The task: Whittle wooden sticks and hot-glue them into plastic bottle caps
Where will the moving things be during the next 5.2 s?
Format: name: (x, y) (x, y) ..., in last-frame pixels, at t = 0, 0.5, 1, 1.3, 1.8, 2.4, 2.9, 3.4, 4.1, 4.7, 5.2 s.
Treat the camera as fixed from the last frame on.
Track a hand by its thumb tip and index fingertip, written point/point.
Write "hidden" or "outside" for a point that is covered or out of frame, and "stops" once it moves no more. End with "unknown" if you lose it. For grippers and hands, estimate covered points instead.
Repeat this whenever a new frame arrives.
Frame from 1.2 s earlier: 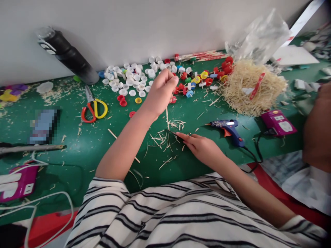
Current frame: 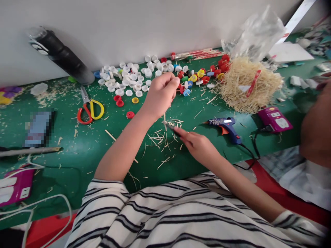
red utility knife: (176, 131) (176, 132) (174, 132) (176, 133) (176, 135) (177, 120) (178, 127) (179, 134) (177, 131) (179, 130) (177, 137)
left hand: (181, 73)/(169, 89) (180, 68)/(165, 90) (178, 60)/(164, 92) (179, 58)/(165, 91) (177, 58)/(168, 89) (183, 73)/(174, 88) (182, 72)/(174, 86) (181, 71)/(172, 84) (179, 72)/(169, 88) (175, 62)/(171, 88) (173, 60)/(167, 87)
right hand: (184, 139)/(174, 129) (182, 136)/(173, 127) (181, 136)/(173, 127) (182, 139)/(174, 129) (182, 138)/(173, 129) (183, 129)/(175, 117) (185, 134)/(176, 122) (185, 141)/(176, 130) (184, 137)/(174, 127) (185, 136)/(176, 125) (185, 143)/(176, 133)

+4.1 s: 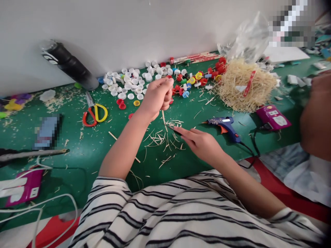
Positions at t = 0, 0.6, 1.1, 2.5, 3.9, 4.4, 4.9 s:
red utility knife: (177, 132) (178, 130) (178, 138) (176, 134) (176, 139) (180, 126) (180, 130)
left hand: (176, 76)/(167, 91) (172, 67)/(169, 91) (170, 66)/(166, 90) (171, 87)/(165, 91) (171, 90)/(168, 91) (174, 77)/(176, 89) (176, 78)/(174, 92)
right hand: (183, 136)/(174, 128) (185, 136)/(176, 126) (185, 143)/(176, 134) (182, 138)/(174, 128) (182, 143)/(172, 134) (186, 130)/(177, 121) (187, 136)/(178, 126)

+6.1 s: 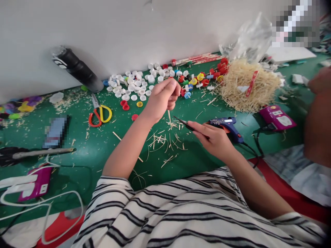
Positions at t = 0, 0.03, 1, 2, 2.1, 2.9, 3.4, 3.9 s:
red utility knife: (188, 127) (188, 128) (182, 129) (183, 131) (183, 133) (184, 137) stops
left hand: (180, 76)/(176, 94) (180, 77)/(176, 94) (180, 76)/(178, 90) (180, 81)/(176, 96) (181, 81)/(176, 96) (182, 82)/(176, 97) (180, 83)/(176, 97) (178, 87)/(177, 100)
right hand: (195, 133)/(186, 123) (194, 133)/(185, 124) (188, 134)/(178, 125) (189, 135)/(179, 126) (189, 137)/(179, 128) (190, 140)/(179, 132) stops

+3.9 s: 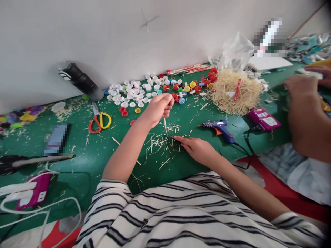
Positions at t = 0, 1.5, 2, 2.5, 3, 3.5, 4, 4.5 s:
red utility knife: (178, 141) (179, 130) (182, 134) (188, 136) (181, 131) (185, 133) (186, 134) (184, 128)
left hand: (172, 94)/(170, 105) (171, 82)/(168, 101) (174, 90)/(171, 106) unknown
right hand: (183, 144)/(174, 137) (183, 132)/(175, 125) (187, 138)/(178, 131) (192, 138)/(184, 132) (187, 134)/(179, 129) (191, 137)/(184, 130) (190, 135)/(181, 130) (189, 131)/(180, 125)

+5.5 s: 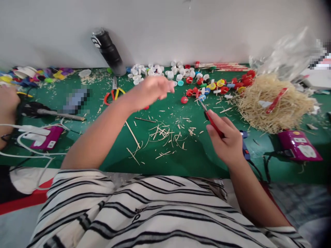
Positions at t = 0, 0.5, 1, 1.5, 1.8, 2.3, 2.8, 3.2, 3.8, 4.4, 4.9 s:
red utility knife: (211, 121) (195, 133) (197, 136) (199, 137) (200, 138) (199, 139) (198, 138) (200, 138) (197, 137) (202, 134) (195, 137)
long pale wooden stick: (132, 134) (132, 134) (132, 134) (132, 134) (136, 122) (124, 124) (118, 122) stops
thin dark stick: (146, 120) (146, 120) (146, 120) (146, 120) (146, 120) (146, 120) (146, 120) (133, 113) (127, 116) stops
small pile of wood shavings: (165, 134) (165, 134) (165, 134) (165, 134) (165, 134) (165, 134) (165, 134) (165, 134) (165, 134) (185, 129) (184, 126)
left hand: (176, 80)/(173, 92) (174, 116)/(177, 116) (172, 120)/(172, 122) (127, 126)/(129, 124) (128, 123)/(128, 125) (116, 127)/(115, 129) (134, 119)/(134, 116) (125, 118)/(124, 118) (146, 139)/(142, 143) (177, 120)/(171, 122) (177, 141)/(169, 143)
right hand: (208, 127)/(205, 111) (194, 139)/(187, 125) (196, 141)/(191, 128) (199, 144)/(194, 129) (199, 144)/(195, 129) (197, 144)/(194, 130) (197, 144)/(193, 130) (197, 144)/(196, 129) (196, 142)/(191, 129) (201, 141)/(198, 127) (199, 144)/(194, 131)

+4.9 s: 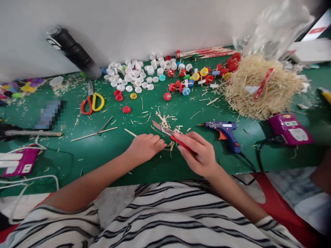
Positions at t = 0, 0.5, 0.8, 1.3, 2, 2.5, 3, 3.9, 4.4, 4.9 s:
red utility knife: (176, 140) (170, 143) (170, 146) (189, 140) (192, 135) (217, 120) (207, 107) (233, 106) (204, 160) (184, 151)
short wooden stick: hidden hidden hidden hidden hidden hidden hidden (155, 112) (165, 140) (162, 140)
left hand: (164, 143)/(157, 145) (172, 134)/(165, 134) (173, 136)/(167, 139) (169, 130)/(167, 132) (174, 135)/(172, 136) (169, 130)/(170, 131) (168, 130)/(168, 131) (152, 105)/(154, 120) (176, 102)/(168, 123) (181, 108)/(169, 125)
right hand: (183, 146)/(173, 134) (179, 150)/(168, 139) (179, 153)/(168, 142) (183, 144)/(182, 126) (187, 137)/(186, 136) (214, 126)/(216, 126) (208, 115)/(211, 116) (228, 117)/(231, 105) (215, 166)/(201, 154) (196, 154)/(181, 149)

